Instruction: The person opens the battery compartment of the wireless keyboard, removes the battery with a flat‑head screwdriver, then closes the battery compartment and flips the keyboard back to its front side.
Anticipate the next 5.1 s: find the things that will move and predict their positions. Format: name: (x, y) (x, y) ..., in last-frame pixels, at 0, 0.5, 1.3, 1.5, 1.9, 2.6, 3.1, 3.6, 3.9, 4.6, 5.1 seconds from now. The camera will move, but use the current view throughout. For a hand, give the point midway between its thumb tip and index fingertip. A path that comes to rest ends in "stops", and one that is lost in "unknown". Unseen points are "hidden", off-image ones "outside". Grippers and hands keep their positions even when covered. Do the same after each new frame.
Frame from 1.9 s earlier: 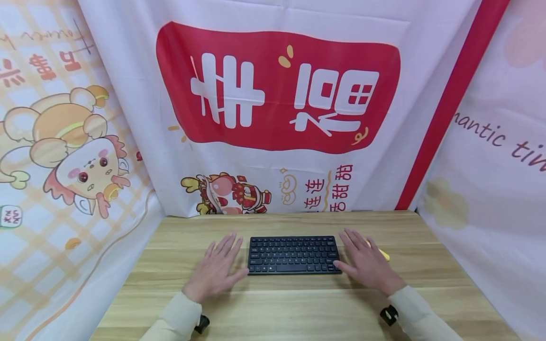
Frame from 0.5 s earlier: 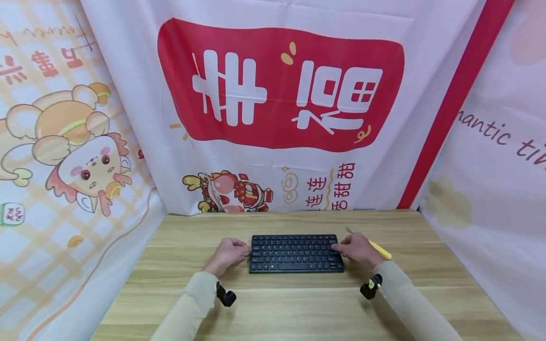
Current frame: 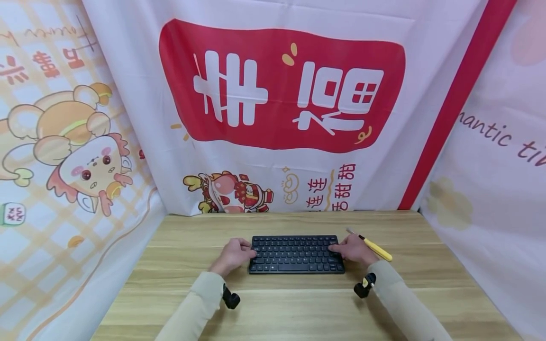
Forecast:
black wireless keyboard: (297, 255) (297, 253) (293, 250) (293, 247) (288, 239) (278, 204) (267, 215) (275, 223) (288, 227) (293, 246) (292, 249)
left hand: (249, 248) (273, 252) (300, 251) (297, 248) (290, 234) (275, 202) (261, 209) (251, 214) (248, 214) (249, 251) (248, 254)
right hand: (332, 251) (333, 248) (330, 240) (328, 236) (324, 216) (309, 229) (294, 240) (307, 234) (324, 232) (331, 242) (327, 248)

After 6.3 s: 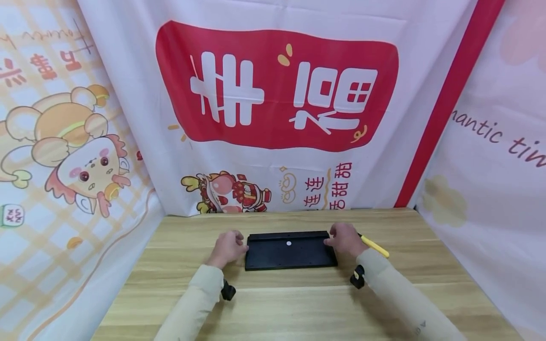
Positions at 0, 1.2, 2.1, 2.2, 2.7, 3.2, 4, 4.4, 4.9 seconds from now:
small black battery cover: hidden hidden hidden hidden hidden hidden (316, 235) (314, 231) (314, 223)
right hand: (324, 241) (311, 234) (313, 236) (313, 236) (313, 235) (312, 234) (313, 234) (314, 231) (313, 221)

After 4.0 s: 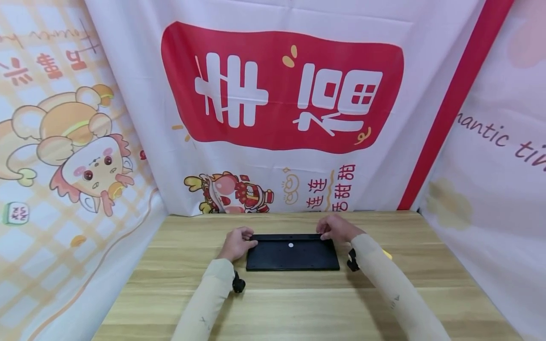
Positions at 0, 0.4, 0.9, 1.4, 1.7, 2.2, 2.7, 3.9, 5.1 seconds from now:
yellow-handled screwdriver: (386, 253) (386, 253) (386, 253) (386, 253) (386, 253) (386, 253) (386, 253) (369, 237) (340, 227)
small black battery cover: (318, 237) (316, 233) (316, 224) stops
right hand: (315, 235) (317, 232) (316, 223) (317, 226) (320, 225) (341, 222) (364, 240) (365, 240) (335, 227)

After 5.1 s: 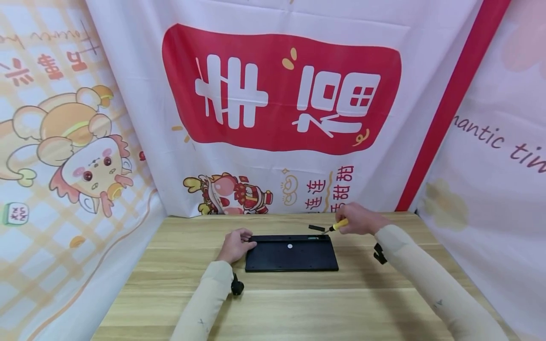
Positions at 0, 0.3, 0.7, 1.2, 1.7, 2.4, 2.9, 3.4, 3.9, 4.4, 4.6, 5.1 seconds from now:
yellow-handled screwdriver: (340, 224) (336, 226) (332, 224) (328, 224) (332, 224) (338, 228) (341, 231) (344, 232) (359, 231) (363, 232) (364, 234) (363, 239)
right hand: (334, 228) (331, 229) (329, 228) (325, 229) (330, 226) (339, 230) (338, 232) (340, 233) (355, 232) (359, 234) (358, 237) (357, 242)

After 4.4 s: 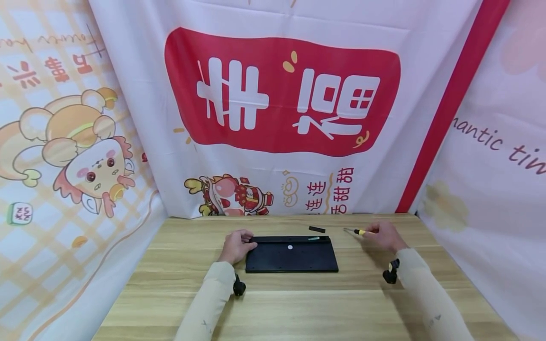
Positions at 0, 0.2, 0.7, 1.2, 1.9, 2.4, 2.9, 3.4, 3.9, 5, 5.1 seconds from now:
yellow-handled screwdriver: (363, 233) (364, 235) (363, 240) (363, 241) (366, 243) stops
green battery: (313, 238) (313, 238) (313, 238) (313, 238) (313, 238) (313, 240) (312, 239) (313, 234) (297, 225) (289, 234) (289, 234)
right hand: (359, 235) (358, 238) (357, 243) (357, 242) (319, 234) (312, 240) (313, 241) (314, 233) (297, 225) (299, 227) (304, 224)

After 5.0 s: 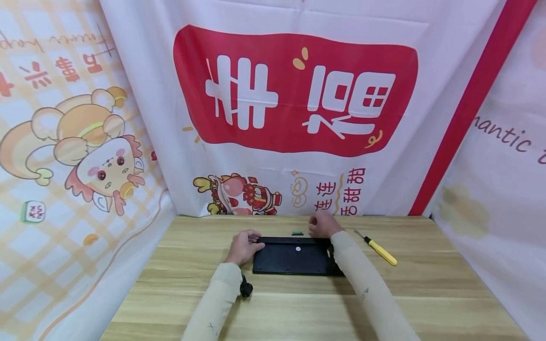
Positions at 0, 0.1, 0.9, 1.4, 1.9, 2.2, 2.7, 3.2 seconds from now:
right hand: (308, 228) (313, 225) (323, 233) (326, 229) (328, 231) (325, 236) (324, 239) (322, 240)

